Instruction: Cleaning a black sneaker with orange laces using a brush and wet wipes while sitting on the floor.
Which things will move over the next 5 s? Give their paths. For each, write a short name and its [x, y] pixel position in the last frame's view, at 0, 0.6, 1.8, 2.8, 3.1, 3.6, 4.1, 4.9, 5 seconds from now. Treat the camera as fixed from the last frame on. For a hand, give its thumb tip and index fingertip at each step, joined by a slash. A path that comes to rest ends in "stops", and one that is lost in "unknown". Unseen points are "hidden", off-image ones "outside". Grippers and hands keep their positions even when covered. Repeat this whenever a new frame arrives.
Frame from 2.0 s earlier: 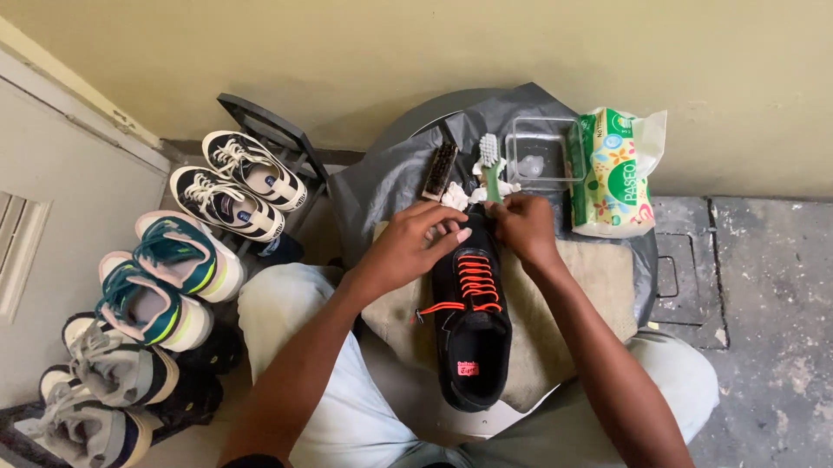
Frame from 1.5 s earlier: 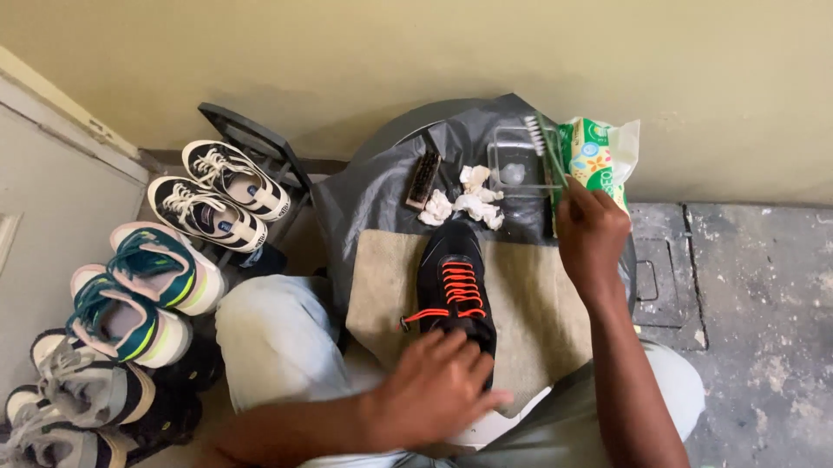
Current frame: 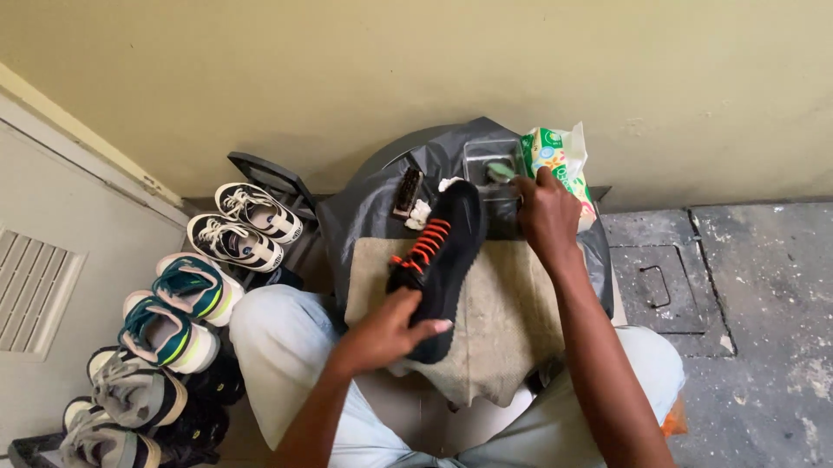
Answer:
black sneaker with orange laces: [439, 266] [410, 181] [409, 197] [391, 204] [409, 211] [422, 241] stops
green scrub brush with white bristles: [510, 177] [492, 177] [507, 174] [427, 253] [431, 254] [451, 273] [431, 277] [441, 184] [435, 179]
left hand: [442, 331]/[423, 322] [408, 216]/[410, 193] [405, 237]/[413, 203] [382, 197]/[374, 227] [393, 209]/[379, 233] [407, 235]/[378, 256] [419, 260]/[415, 274] stops
right hand: [525, 189]/[515, 188] [532, 194]/[515, 189] [527, 208]/[521, 192] [454, 266]/[445, 247] [457, 268]/[449, 253] [473, 311]/[478, 271] [444, 306]/[445, 284] [443, 207]/[450, 195] [440, 198]/[447, 185]

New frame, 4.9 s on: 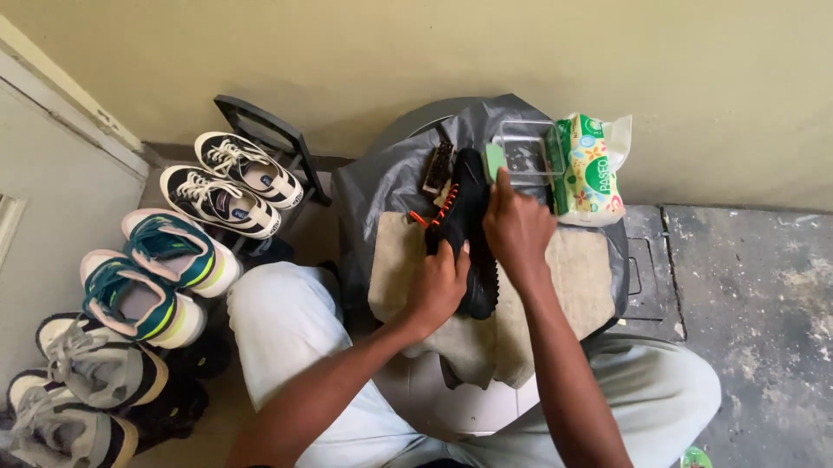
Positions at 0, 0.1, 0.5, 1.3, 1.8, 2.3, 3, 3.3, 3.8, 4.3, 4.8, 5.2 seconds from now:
green scrub brush with white bristles: [497, 168] [491, 161] [496, 287] [476, 149] [494, 229] [496, 316] [490, 304] [548, 190] [520, 153] [537, 155] [495, 300] [496, 183]
right hand: [490, 191]/[495, 178] [489, 181]/[493, 168] [494, 322]/[499, 291] [480, 159]/[480, 150] [494, 257]/[495, 237] [494, 349]/[500, 320] [490, 339]/[490, 312] [556, 216]/[556, 197] [525, 160]/[539, 162] [556, 163]/[548, 174] [503, 339]/[498, 309] [496, 212]/[497, 191]

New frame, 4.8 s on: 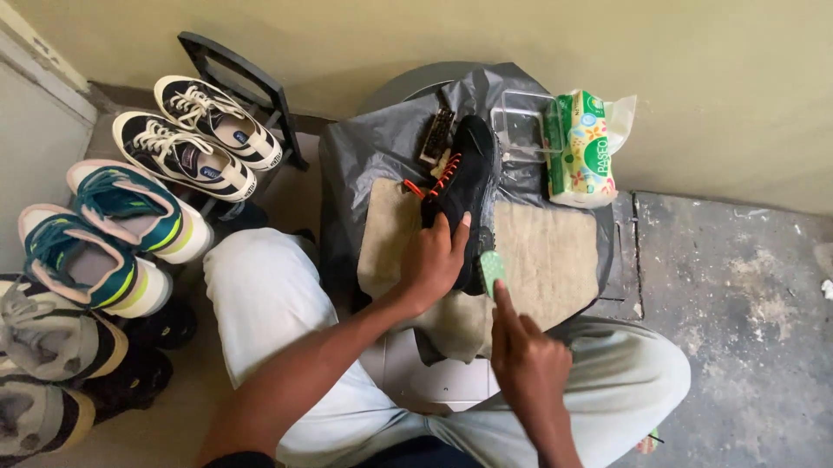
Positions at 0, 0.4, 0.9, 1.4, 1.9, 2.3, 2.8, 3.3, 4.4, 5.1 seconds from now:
black sneaker with orange laces: [463, 199] [464, 200] [462, 200] [465, 197] [467, 199] [461, 201] [469, 215] [558, 254] [524, 310] [488, 265]
green scrub brush with white bristles: [495, 277] [503, 155] [500, 147] [490, 287] [492, 288] [495, 213] [500, 312] [635, 308] [612, 291] [543, 255]
left hand: [468, 221]/[450, 243] [462, 219]/[450, 237] [462, 217]/[450, 235] [467, 220]/[448, 240] [464, 219]/[451, 232] [467, 219]/[451, 238] [470, 272]/[426, 277] [584, 338]/[532, 318] [560, 226]/[538, 256] [531, 195]/[500, 215]
right hand: [500, 316]/[498, 286] [501, 186]/[502, 163] [505, 174]/[500, 153] [485, 326]/[493, 294] [490, 329]/[494, 295] [490, 247]/[498, 220] [499, 349]/[507, 319] [611, 354]/[651, 328] [593, 328]/[611, 300] [534, 290]/[550, 263]

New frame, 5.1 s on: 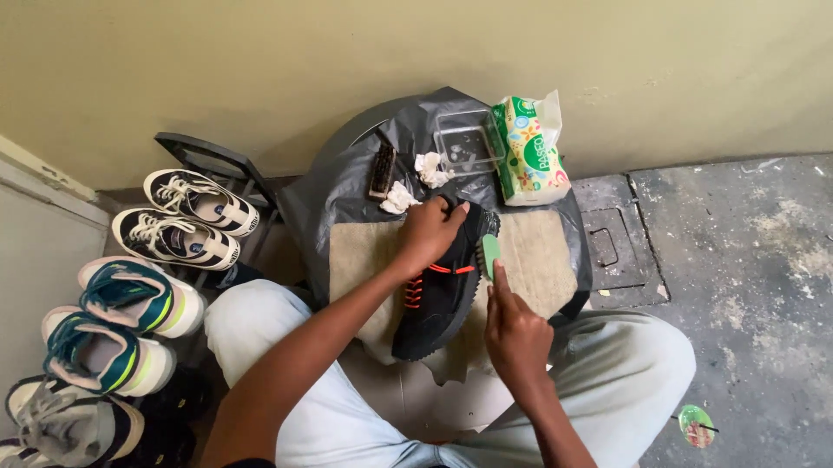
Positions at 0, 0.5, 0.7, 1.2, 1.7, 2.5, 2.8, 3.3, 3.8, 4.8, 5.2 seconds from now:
green scrub brush with white bristles: [491, 259] [471, 279] [489, 223] [486, 255] [475, 286] [480, 234] [480, 237] [487, 242] [462, 339] [432, 378] [469, 317]
right hand: [492, 294]/[497, 265] [476, 316]/[475, 283] [493, 254]/[493, 229] [491, 294]/[491, 264] [489, 329]/[478, 292] [485, 270]/[484, 238] [484, 280]/[487, 247] [500, 285]/[493, 243] [475, 384]/[469, 344] [454, 413]/[436, 385] [483, 352]/[476, 322]

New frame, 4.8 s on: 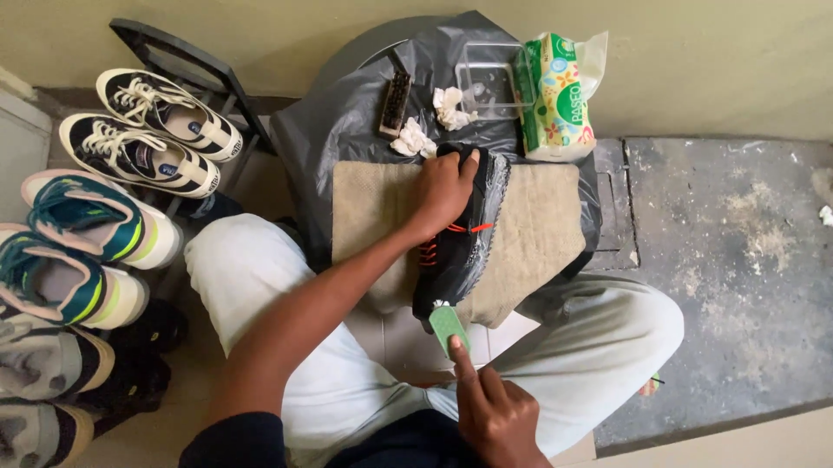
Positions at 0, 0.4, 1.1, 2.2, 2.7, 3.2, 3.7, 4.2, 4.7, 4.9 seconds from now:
black sneaker with orange laces: [459, 237] [460, 235] [460, 235] [538, 216] [510, 255] [523, 280] [504, 264] [471, 231] [457, 239] [439, 242]
green scrub brush with white bristles: [450, 334] [490, 274] [509, 143] [653, 214] [609, 264] [586, 322] [596, 362] [530, 322] [496, 220] [469, 185]
left hand: [475, 154]/[456, 186] [476, 153]/[455, 186] [473, 153]/[462, 185] [536, 266]/[499, 262] [509, 311]/[477, 279] [538, 302]/[511, 329] [501, 361]/[520, 363] [461, 319]/[439, 327] [462, 334]/[438, 341] [437, 284]/[433, 271]
right hand: [470, 369]/[455, 341] [501, 310]/[499, 281] [518, 172]/[512, 150] [642, 271]/[670, 231] [604, 314]/[627, 281] [573, 363]/[601, 341] [589, 407]/[605, 375] [530, 369]/[543, 336] [506, 256]/[501, 229] [485, 218]/[477, 191]

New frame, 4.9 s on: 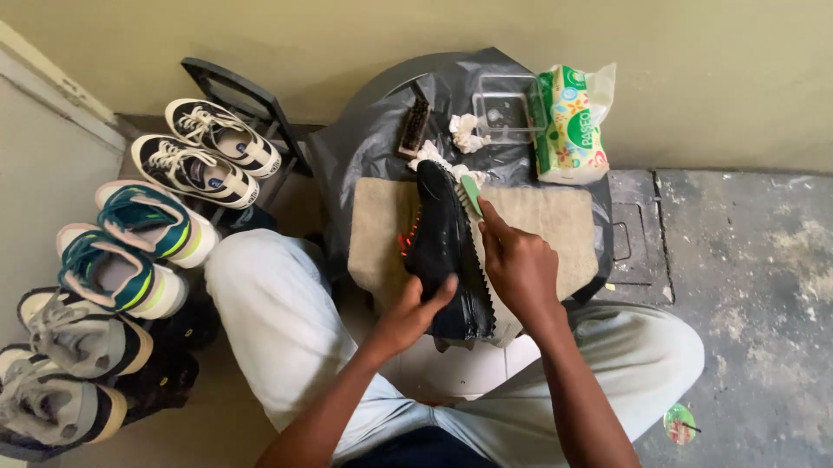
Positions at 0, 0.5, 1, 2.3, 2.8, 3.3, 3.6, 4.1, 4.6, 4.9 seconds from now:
black sneaker with orange laces: [446, 252] [451, 255] [501, 276] [469, 271] [479, 285] [474, 230] [431, 185] [439, 214] [438, 218] [427, 207]
green scrub brush with white bristles: [472, 198] [492, 203] [597, 219] [603, 306] [568, 274] [529, 221] [514, 201] [520, 206] stops
left hand: [441, 290]/[440, 281] [462, 288]/[428, 316] [421, 352]/[464, 300] [395, 310]/[428, 287] [419, 296]/[433, 304] [441, 292]/[462, 274] [438, 232]/[442, 202] [430, 220]/[436, 208] [424, 224]/[432, 214] [409, 220]/[419, 211]
right hand: [487, 228]/[480, 204] [503, 239]/[497, 212] [615, 263]/[615, 222] [609, 344]/[620, 314] [595, 305]/[575, 269] [552, 219]/[547, 221] [526, 212]/[529, 212] [565, 170]/[563, 172] [605, 84]/[613, 82] [611, 98]/[629, 79]

